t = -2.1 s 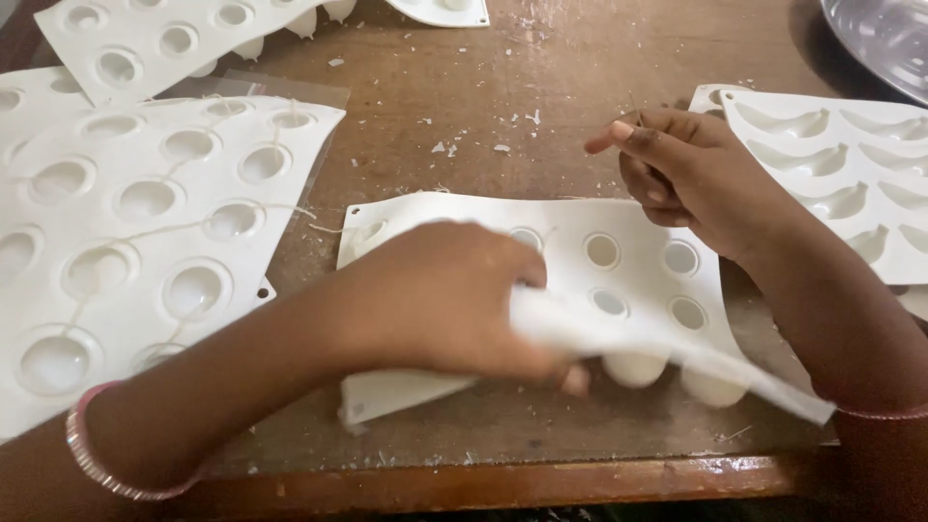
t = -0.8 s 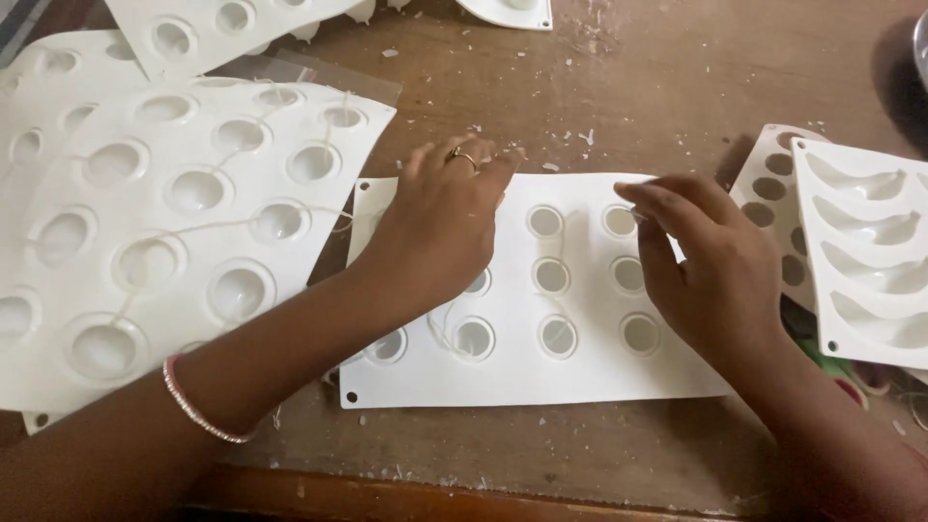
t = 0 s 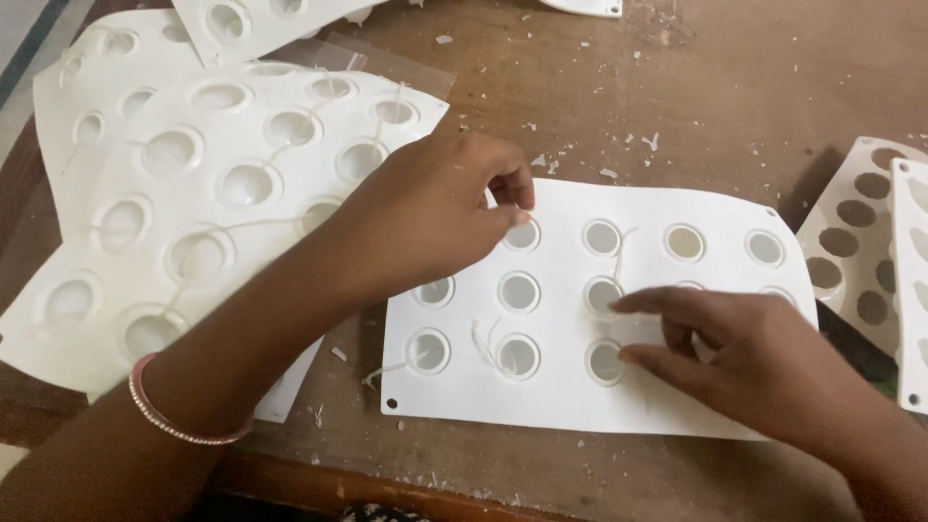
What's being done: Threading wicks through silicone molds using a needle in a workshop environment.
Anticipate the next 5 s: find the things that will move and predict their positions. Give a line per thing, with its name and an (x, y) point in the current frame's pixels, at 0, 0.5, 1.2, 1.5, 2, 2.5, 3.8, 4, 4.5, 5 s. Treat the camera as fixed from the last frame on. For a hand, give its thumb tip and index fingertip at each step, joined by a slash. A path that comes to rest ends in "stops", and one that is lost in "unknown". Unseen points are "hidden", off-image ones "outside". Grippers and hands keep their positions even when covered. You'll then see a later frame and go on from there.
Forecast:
white silicone mold with fifteen round cavities: (602, 302) (594, 292) (593, 301) (604, 319) (601, 166) (630, 151) stops
thin metal needle: hidden hidden (663, 277) (651, 294) (632, 320) (615, 344) (679, 243) (701, 216) (652, 241) (685, 223)
white cotton wick: hidden hidden hidden hidden hidden hidden (618, 277) (626, 297) (621, 284) (646, 283)
left hand: (516, 205)/(513, 201) (509, 170)/(493, 171) (539, 228)/(511, 231) (552, 237)/(528, 214) (589, 39)/(590, 12) (488, 334)/(464, 330) (609, 270)/(619, 282) (606, 273)/(618, 287) (595, 258)/(640, 282) (618, 291)/(636, 295)
right hand: (631, 365)/(627, 326) (642, 341)/(646, 325) (693, 303)/(682, 298) (739, 246)/(737, 239) (802, 189)/(801, 179) (631, 353)/(614, 321) (710, 274)/(685, 261) (725, 262)/(688, 255) (678, 294)/(636, 282) (688, 279)/(668, 269)

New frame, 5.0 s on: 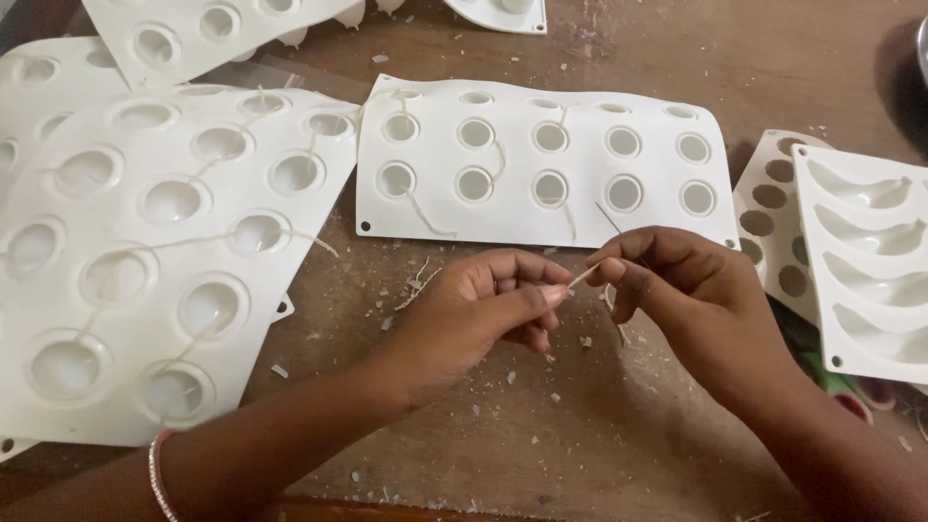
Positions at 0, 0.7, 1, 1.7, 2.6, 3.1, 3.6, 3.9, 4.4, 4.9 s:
thin metal needle: (609, 220) (585, 244) (592, 229) (589, 242) (600, 244) (607, 245) (589, 244) (585, 237) (615, 239) (602, 220)
white cotton wick: (579, 278) (564, 281) (566, 270) (571, 275) (603, 246) (569, 276) (570, 280) (565, 288) stops
left hand: (551, 286)/(570, 290) (551, 286)/(562, 297) (558, 294)/(566, 301) (559, 294)/(566, 306) (556, 298)/(565, 300) (557, 295)/(561, 291) (556, 284)/(569, 272) (553, 276)/(562, 270) (556, 277)/(566, 278) (560, 281)/(572, 284)
right hand: (616, 271)/(599, 264) (588, 290)/(565, 284) (595, 276)/(573, 275) (590, 275)/(568, 277) (692, 191)/(681, 182) (581, 297)/(579, 274) (580, 298)/(566, 285) (581, 294)/(564, 281) (592, 279)/(580, 262) (599, 270)/(579, 261)

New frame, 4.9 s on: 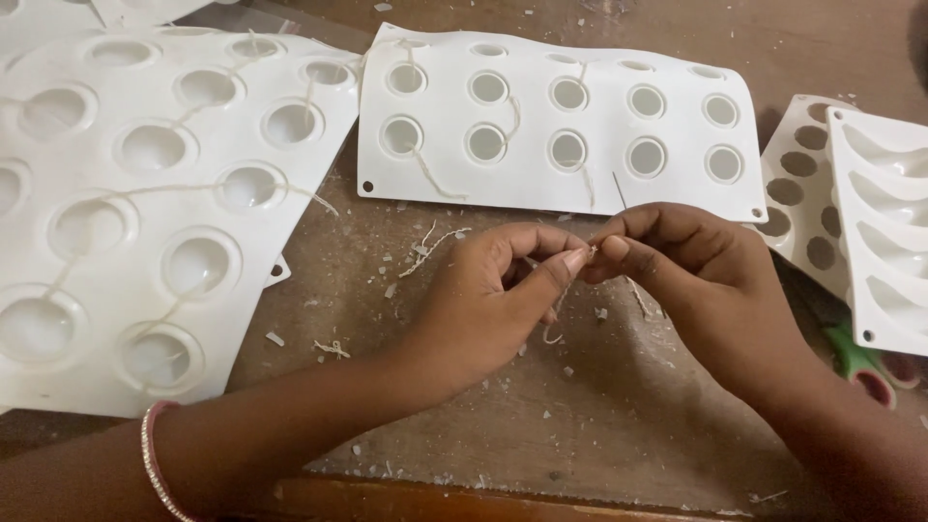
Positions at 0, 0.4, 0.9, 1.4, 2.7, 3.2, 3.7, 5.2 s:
white cotton wick: (577, 268) (574, 277) (578, 271) (590, 263) (571, 275) (573, 297) (583, 286) (582, 292)

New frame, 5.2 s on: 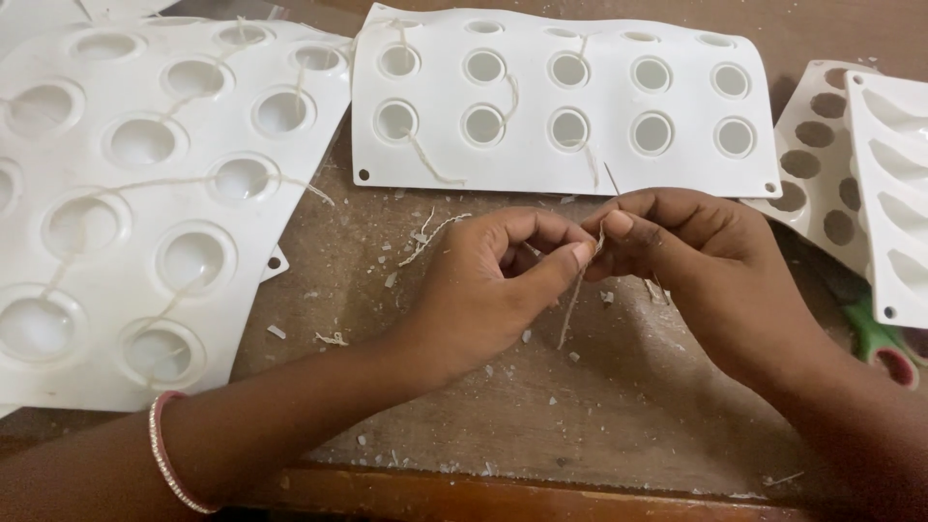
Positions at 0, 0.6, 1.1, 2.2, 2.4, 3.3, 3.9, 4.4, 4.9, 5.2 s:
thin metal needle: (613, 181) (618, 181) (616, 182) (608, 198) (604, 194) (771, 88) (655, 162) (674, 151) (638, 176) (667, 163)
white cotton wick: (583, 276) (583, 268) (583, 262) (591, 259) (586, 260) (683, 215) (638, 224) (636, 266) (620, 247) (620, 248)
left hand: (584, 255)/(589, 254) (577, 244)/(583, 249) (577, 240)/(583, 247) (571, 233)/(580, 232) (578, 242)/(586, 240) (568, 245)/(570, 262) (610, 297)/(624, 219) (610, 304)/(620, 303) (598, 283)/(614, 219) (589, 277)/(601, 280)
right hand: (620, 225)/(591, 231) (616, 231)/(596, 234) (613, 241)/(594, 232) (611, 243)/(596, 252) (606, 251)/(588, 257) (766, 143)/(755, 147) (668, 228)/(652, 233) (675, 213)/(664, 216) (642, 239)/(630, 235) (659, 228)/(648, 224)

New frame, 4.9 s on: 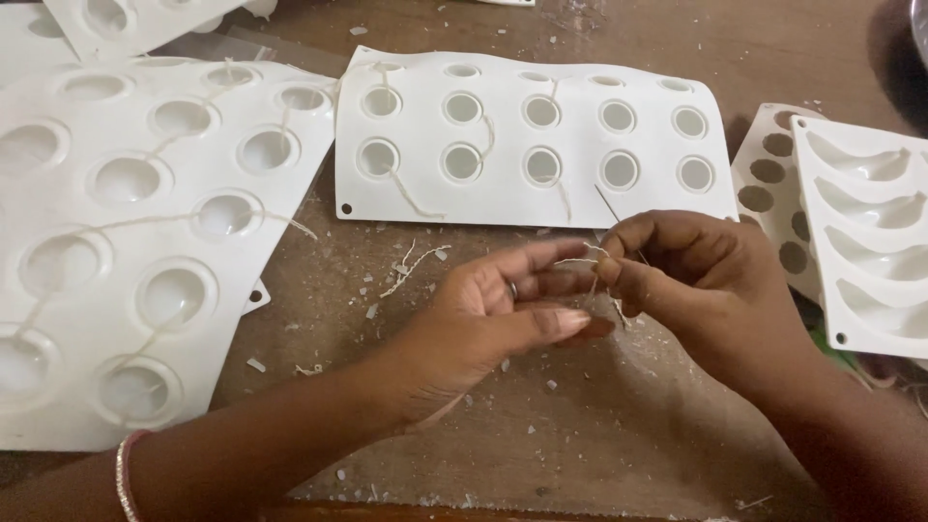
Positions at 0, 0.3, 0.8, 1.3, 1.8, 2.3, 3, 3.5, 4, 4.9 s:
thin metal needle: (610, 209) (637, 197) (624, 216) (609, 237) (593, 262) (570, 264) (569, 240) (561, 263) (555, 277) (531, 292)
white cotton wick: (596, 276) (595, 277) (576, 277) (546, 303) (556, 312) (564, 320) (572, 298) (561, 296) (543, 319) (581, 249)
thin cotton wick strand: hidden (595, 244) (517, 351) stops
left hand: (574, 312)/(589, 250) (567, 306)/(579, 307) (535, 303)/(525, 302) (546, 332)/(528, 333) (545, 327)/(532, 317) (558, 323)/(551, 317) (553, 303)/(546, 307) (551, 294)/(550, 295) (532, 279)/(552, 277) (508, 239)/(519, 256)
right hand: (616, 268)/(605, 264) (631, 257)/(622, 254) (677, 245)/(660, 229) (623, 296)/(576, 270) (587, 340)/(552, 217) (574, 316)/(535, 297) (594, 295)/(549, 264) (569, 314)/(535, 297) (568, 329)/(538, 319) (603, 260)/(565, 265)

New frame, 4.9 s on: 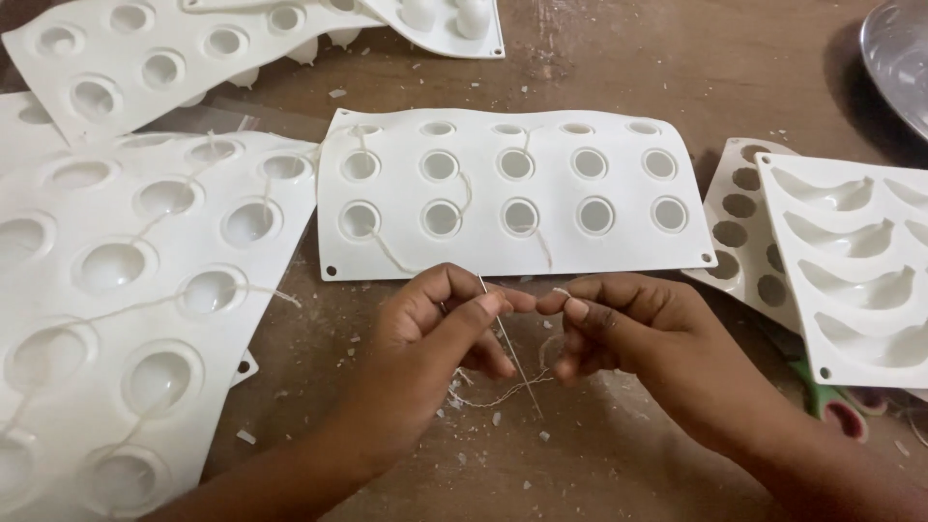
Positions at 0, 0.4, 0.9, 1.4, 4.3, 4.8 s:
thin metal needle: (510, 345) (487, 298) (507, 365) (500, 377) (501, 327) (529, 312)
white cotton wick: (560, 294) (570, 299) (572, 336) (575, 299) hidden (580, 330)
left hand: (484, 295)/(497, 310) (486, 289)/(499, 307) (551, 360)/(558, 361) (537, 341)/(523, 362) (501, 323)/(530, 309) (528, 318)/(553, 305)
right hand: (581, 305)/(546, 310) (578, 319)/(561, 301) (594, 284)/(557, 287) (582, 315)/(563, 300) (773, 453)/(763, 427) (619, 352)/(617, 330)

